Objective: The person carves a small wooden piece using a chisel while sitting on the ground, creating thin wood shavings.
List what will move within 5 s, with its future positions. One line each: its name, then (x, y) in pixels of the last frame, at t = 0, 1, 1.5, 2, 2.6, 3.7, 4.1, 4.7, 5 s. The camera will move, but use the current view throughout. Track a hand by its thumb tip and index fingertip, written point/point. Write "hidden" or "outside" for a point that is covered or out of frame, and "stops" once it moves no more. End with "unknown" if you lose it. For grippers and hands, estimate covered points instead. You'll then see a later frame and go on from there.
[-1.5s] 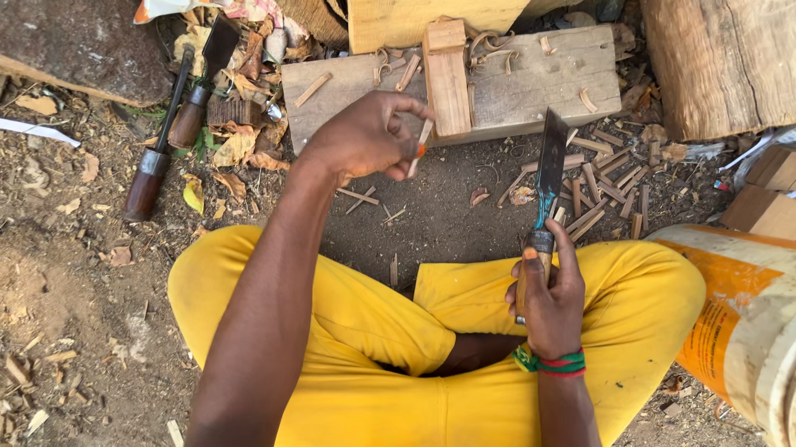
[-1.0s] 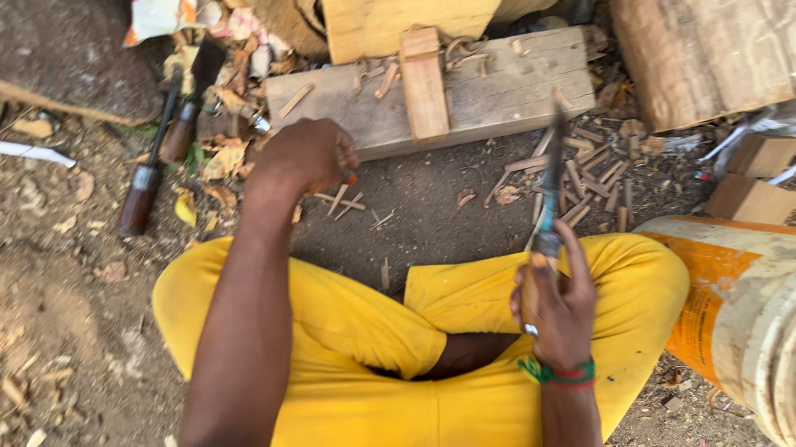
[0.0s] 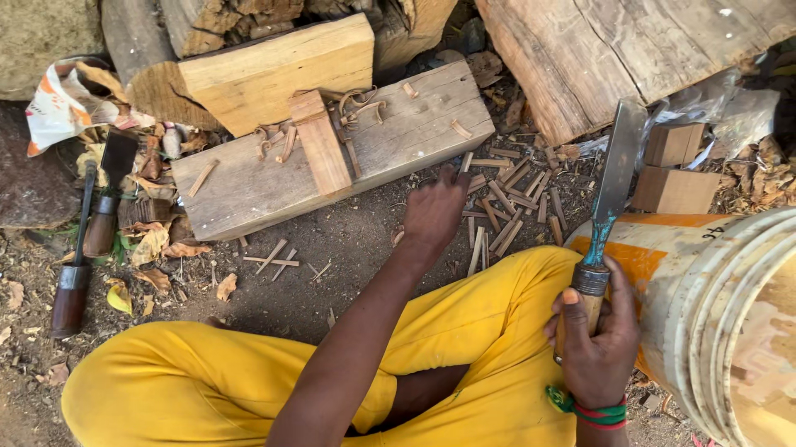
wide chisel with blue-stained blade: (599, 233) (601, 234) (601, 232) (464, 219) (415, 234) (411, 233) (410, 238) (378, 259) (363, 263)
small thin wooden stick: hidden (485, 188) (372, 196) (314, 162) (312, 158) (318, 147) stops
flat brown wooden strip: hidden hidden (378, 224) (338, 230) stops
left hand: (446, 200)/(463, 179) (469, 211)/(465, 205) (375, 218)/(369, 188) (331, 178)/(319, 141) (319, 166)/(313, 134) (330, 176)/(330, 167) (326, 183)/(325, 164) (314, 184)/(329, 164) (320, 193)/(328, 165)
right hand: (568, 292)/(597, 258) (568, 288)/(599, 254) (571, 287)/(600, 254) (458, 279)/(471, 239) (413, 287)/(429, 251) (408, 286)/(426, 249) (406, 297)/(426, 253) (386, 319)/(398, 272) (372, 320)/(380, 278)

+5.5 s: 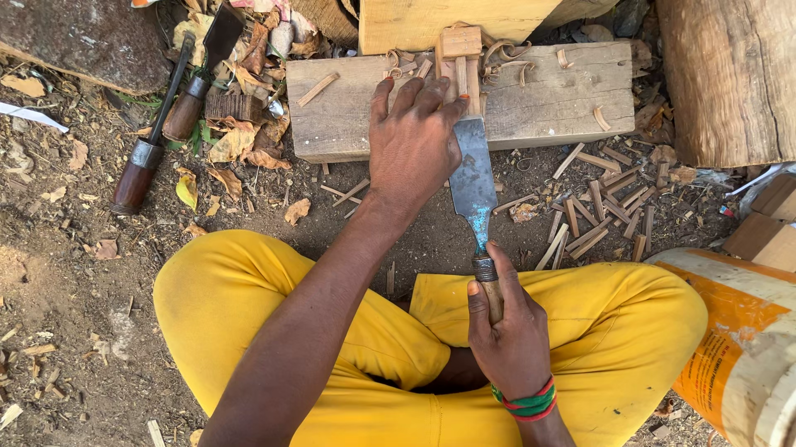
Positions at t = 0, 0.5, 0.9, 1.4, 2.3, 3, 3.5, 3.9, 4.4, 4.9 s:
wide chisel with blue-stained blade: (479, 223) (476, 220) (464, 214) (463, 162) (498, 231) (485, 217) (471, 172) (486, 181) (524, 215) (507, 225)
left hand: (438, 129)/(460, 105) (438, 131)/(460, 100) (470, 196)/(475, 166) (458, 140)/(468, 124) (441, 123)/(460, 91) (432, 128)/(458, 92) (459, 164)/(461, 145) (434, 118)/(460, 94) (452, 128)/(464, 98) (440, 120)/(467, 96)
right hand: (471, 282)/(491, 242) (468, 279)/(486, 235) (457, 278)/(478, 235) (454, 211)/(474, 166) (488, 288)/(508, 253) (477, 275)/(492, 234) (459, 228)/(475, 180) (476, 229)/(493, 188) (508, 274)/(530, 237) (496, 281)/(515, 246)

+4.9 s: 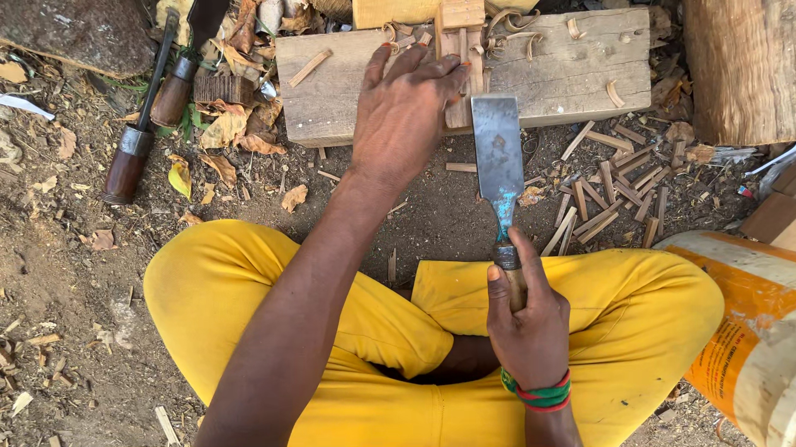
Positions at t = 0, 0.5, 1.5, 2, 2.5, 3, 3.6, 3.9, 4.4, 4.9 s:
wide chisel with blue-stained blade: (504, 211) (483, 211) (465, 144) (528, 194) (495, 213) (479, 175) (532, 175) (539, 206) (502, 210) (486, 213)
left hand: (433, 98)/(462, 71) (437, 105)/(462, 69) (468, 107)/(466, 65) (431, 92)/(457, 59) (445, 104)/(463, 67) (454, 143)/(465, 108) (440, 107)/(471, 59) (439, 114)/(457, 80) (447, 105)/(459, 78) (429, 111)/(456, 76)
right hand: (492, 269)/(512, 233) (473, 268)/(493, 229) (453, 209)/(472, 167) (507, 254)/(532, 212) (488, 271)/(506, 233) (470, 235)/(487, 188) (507, 230)/(531, 190) (523, 261)/(544, 224) (490, 269)/(509, 231) (475, 273)/(494, 233)

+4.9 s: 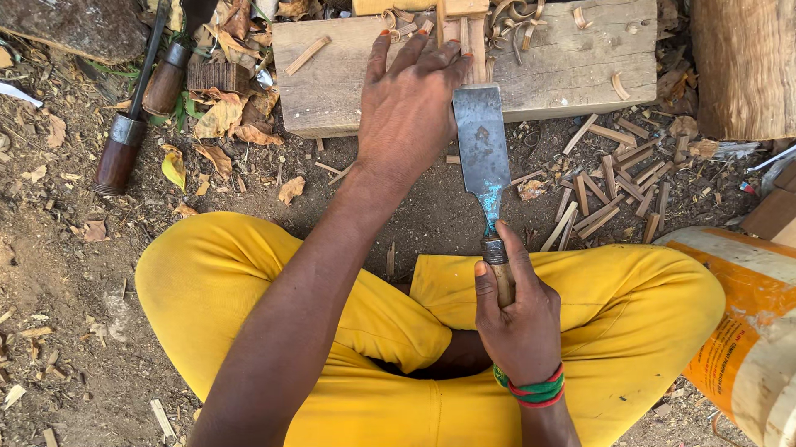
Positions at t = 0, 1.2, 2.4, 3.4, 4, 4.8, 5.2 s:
wide chisel with blue-stained blade: (490, 204) (473, 181) (492, 208) (465, 142) (507, 214) (478, 181) (463, 132)
left hand: (433, 98)/(462, 62) (473, 147)/(475, 113) (433, 92)/(467, 57) (460, 121)/(466, 98) (430, 110)/(461, 66) (448, 122)/(459, 82) (453, 117)/(463, 83)
right hand: (479, 264)/(499, 224) (458, 245)/(484, 202) (485, 267)/(503, 227) (453, 206)/(474, 159) (493, 273)/(512, 235) (472, 244)/(485, 200) (453, 198)/(471, 152)

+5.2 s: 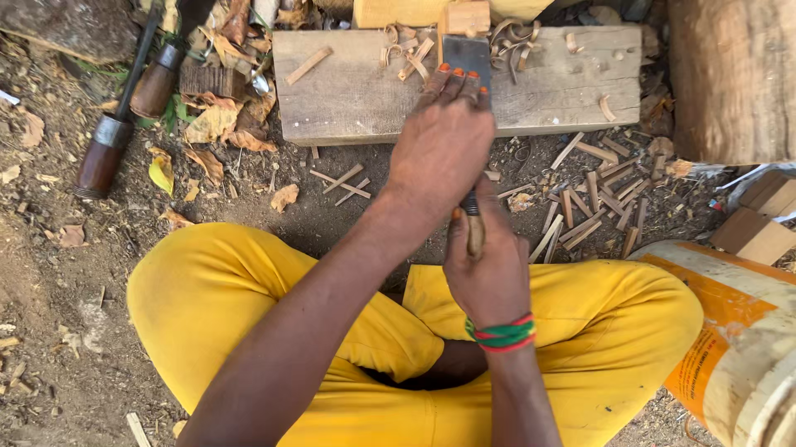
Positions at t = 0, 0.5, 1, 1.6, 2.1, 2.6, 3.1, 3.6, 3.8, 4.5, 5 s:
wide chisel with blue-stained blade: (469, 149) (543, 208) (508, 218) (497, 221) (482, 215) (480, 215) (464, 207) (475, 152) (540, 203) (486, 214) (483, 213)
left hand: (458, 133)/(468, 101) (438, 115)/(469, 86) (438, 105)/(462, 82) (447, 121)/(465, 79) (449, 124)/(463, 81) (445, 119)/(464, 79) (471, 170)/(473, 137) (436, 117)/(452, 92) (413, 83)/(455, 49) (435, 114)/(468, 80) (443, 110)/(468, 74)
right hand: (461, 214)/(479, 169) (524, 261)/(542, 224) (495, 274)/(510, 237) (491, 282)/(508, 240) (473, 275)/(492, 235) (470, 275)/(489, 231) (456, 273)/(476, 233) (464, 216)/(484, 170) (509, 264)/(535, 222) (475, 274)/(493, 237) (471, 277)/(491, 237)

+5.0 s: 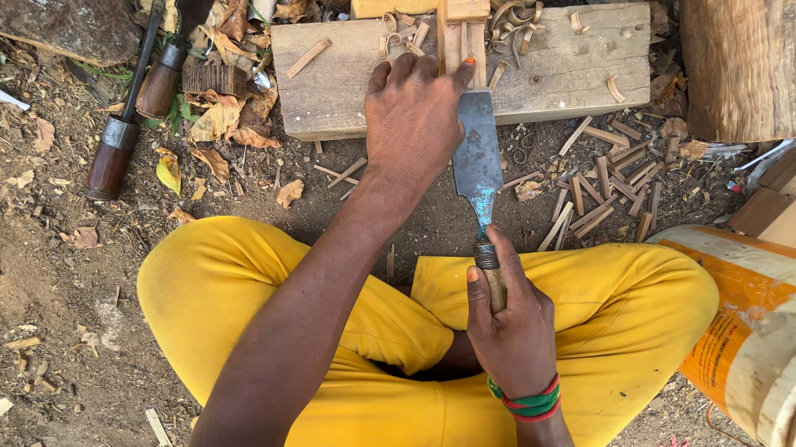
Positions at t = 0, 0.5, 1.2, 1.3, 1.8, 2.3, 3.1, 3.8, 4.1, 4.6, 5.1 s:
wide chisel with blue-stained blade: (483, 206) (482, 205) (466, 171) (463, 160) (539, 175) (511, 198) (503, 194) (502, 192) (500, 191) (506, 205) (485, 203)
small thin wooden stick: (464, 47) (465, 46) (458, 37) (458, 37) (458, 55) (472, 42) (464, 73) (456, 38) (446, 50) (458, 48) (458, 47)
left hand: (440, 102)/(464, 64) (438, 104)/(464, 66) (464, 145)/(468, 118) (464, 130)/(466, 109) (428, 60)/(453, 27) (468, 55)/(484, 28) (465, 66)/(458, 29) (446, 37)/(467, 15) (422, 96)/(448, 70) (444, 97)/(459, 67) (438, 101)/(457, 67)
right hand: (471, 271)/(491, 230) (473, 270)/(491, 227) (457, 235)/(480, 191) (454, 222)/(477, 178) (518, 232)/(537, 194) (496, 255)/(514, 216) (488, 251)/(506, 211) (487, 251)/(504, 214) (487, 249)/(502, 211) (487, 267)/(510, 229) (478, 266)/(496, 226)

